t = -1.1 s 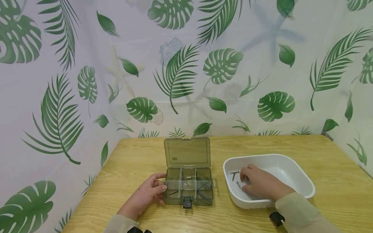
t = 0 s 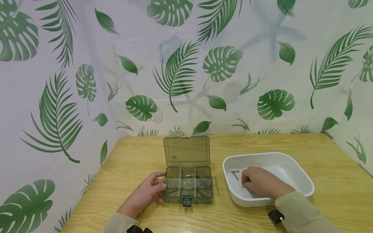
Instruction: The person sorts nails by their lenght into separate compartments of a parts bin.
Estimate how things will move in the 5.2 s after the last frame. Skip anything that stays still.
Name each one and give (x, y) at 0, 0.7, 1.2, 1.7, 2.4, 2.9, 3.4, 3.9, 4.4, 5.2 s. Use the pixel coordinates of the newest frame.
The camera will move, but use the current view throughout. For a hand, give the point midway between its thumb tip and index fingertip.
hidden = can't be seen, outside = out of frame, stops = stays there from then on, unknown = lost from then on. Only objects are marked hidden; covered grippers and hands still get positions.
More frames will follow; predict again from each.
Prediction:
small metal nail: (243, 186) hidden hidden (180, 173) hidden hidden hidden hidden hidden hidden
dark metal nail: (234, 172) (234, 172) (234, 172) (234, 172) (234, 172) (234, 172) (234, 172) (234, 172) (242, 177) (243, 183)
right hand: (245, 179) (231, 167) (205, 166) (187, 166) (187, 165) (215, 164) (238, 170) (239, 172) (245, 175) (246, 175)

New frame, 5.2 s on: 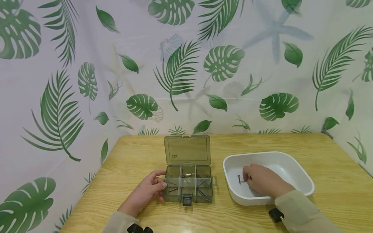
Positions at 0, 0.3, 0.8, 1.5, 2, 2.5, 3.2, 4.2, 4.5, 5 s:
dark metal nail: (244, 182) (245, 176) (244, 167) (212, 173) (190, 177) hidden hidden hidden hidden hidden
right hand: (247, 175) (248, 170) (243, 163) (218, 167) (200, 172) (198, 173) (219, 165) (244, 172) (246, 174) (248, 176)

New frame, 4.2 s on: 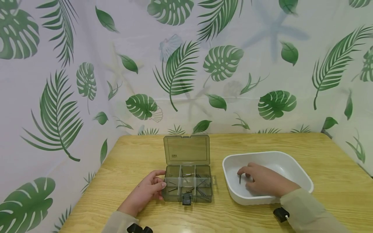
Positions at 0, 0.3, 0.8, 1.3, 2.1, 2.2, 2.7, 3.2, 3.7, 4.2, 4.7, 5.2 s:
translucent gray parts bin with hinged lid: (187, 169) (187, 169) (187, 169) (187, 169) (187, 169) (187, 169) (187, 169) (187, 169) (187, 169) (187, 169) (187, 172) (187, 181)
dark metal nail: (240, 179) (243, 185) (243, 186) (242, 182) (215, 170) (209, 171) (191, 173) hidden hidden hidden hidden hidden
left hand: (174, 172) (174, 172) (174, 171) (174, 172) (174, 172) (174, 172) (174, 172) (174, 169) (171, 150) (172, 143) (172, 148) (181, 170)
right hand: (242, 176) (245, 178) (246, 181) (247, 177) (221, 167) (215, 167) (199, 166) (204, 162) (214, 148) (212, 144) (211, 149) (203, 174)

